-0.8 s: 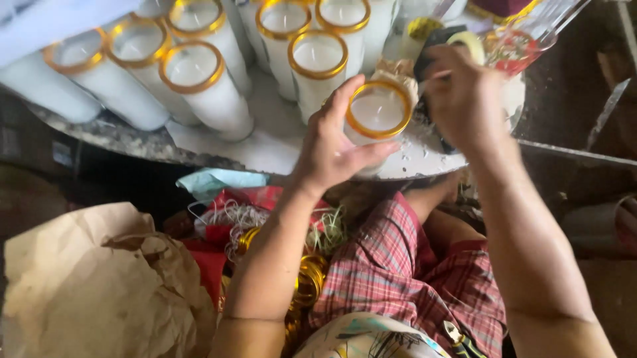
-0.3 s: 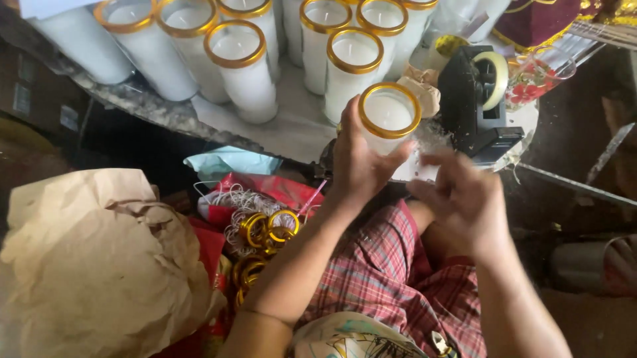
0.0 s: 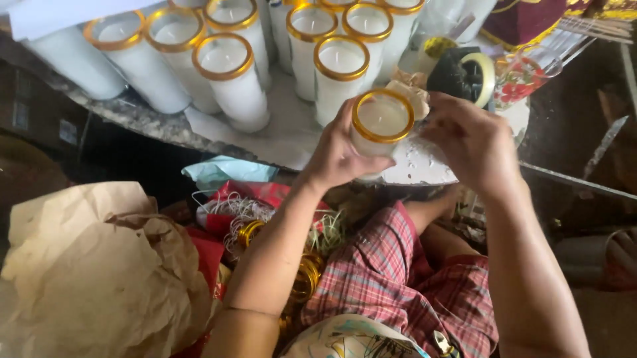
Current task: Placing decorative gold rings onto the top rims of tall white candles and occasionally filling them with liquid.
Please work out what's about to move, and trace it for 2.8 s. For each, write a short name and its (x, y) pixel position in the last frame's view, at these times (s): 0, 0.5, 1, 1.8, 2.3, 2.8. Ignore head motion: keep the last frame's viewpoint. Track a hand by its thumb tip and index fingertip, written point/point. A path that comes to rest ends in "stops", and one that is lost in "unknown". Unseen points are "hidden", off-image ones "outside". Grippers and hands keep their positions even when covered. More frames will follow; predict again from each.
tall white candle with gold ring: (379, 133) (379, 130) (376, 134) (344, 135) (287, 92) (287, 92)
left hand: (399, 166)/(377, 95) (403, 149)/(357, 91) (393, 163)/(373, 95) (363, 159)/(319, 106) (315, 118)/(265, 104) (301, 105)/(273, 108)
right hand: (418, 132)/(430, 136) (414, 159)/(421, 146) (401, 119)/(414, 92) (399, 133)/(396, 108) (346, 147)/(354, 124) (336, 134)/(335, 128)

